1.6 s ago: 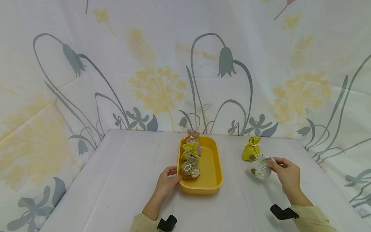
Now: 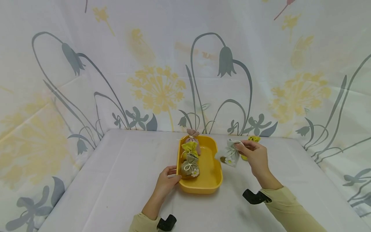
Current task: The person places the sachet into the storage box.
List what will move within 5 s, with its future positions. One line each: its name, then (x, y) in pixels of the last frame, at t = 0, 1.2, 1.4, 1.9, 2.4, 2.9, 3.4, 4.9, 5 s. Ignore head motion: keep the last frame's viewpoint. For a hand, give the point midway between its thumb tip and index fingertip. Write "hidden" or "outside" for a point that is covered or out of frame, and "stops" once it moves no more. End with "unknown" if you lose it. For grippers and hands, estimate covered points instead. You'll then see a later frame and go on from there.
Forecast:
pale blue drawstring sachet: (230, 154) (210, 147) (207, 145) (206, 147) (206, 150) stops
right hand: (238, 143) (216, 135) (214, 134) (211, 137) (212, 141) (215, 142) (224, 147) (255, 150) (256, 149)

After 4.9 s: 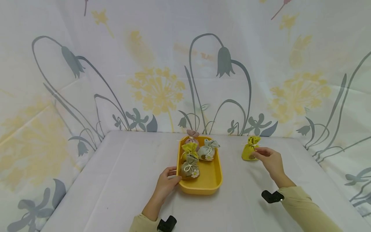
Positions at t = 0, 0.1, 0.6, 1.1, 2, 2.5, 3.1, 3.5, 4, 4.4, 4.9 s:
yellow-green drawstring sachet: (251, 150) (251, 150) (251, 150) (251, 149) (251, 152) (246, 154) (238, 153) (230, 152) (215, 152) (209, 152) (207, 157)
right hand: (255, 150) (256, 149) (259, 143) (257, 137) (255, 144) (252, 146) (244, 144) (235, 142) (221, 142) (214, 143) (213, 149)

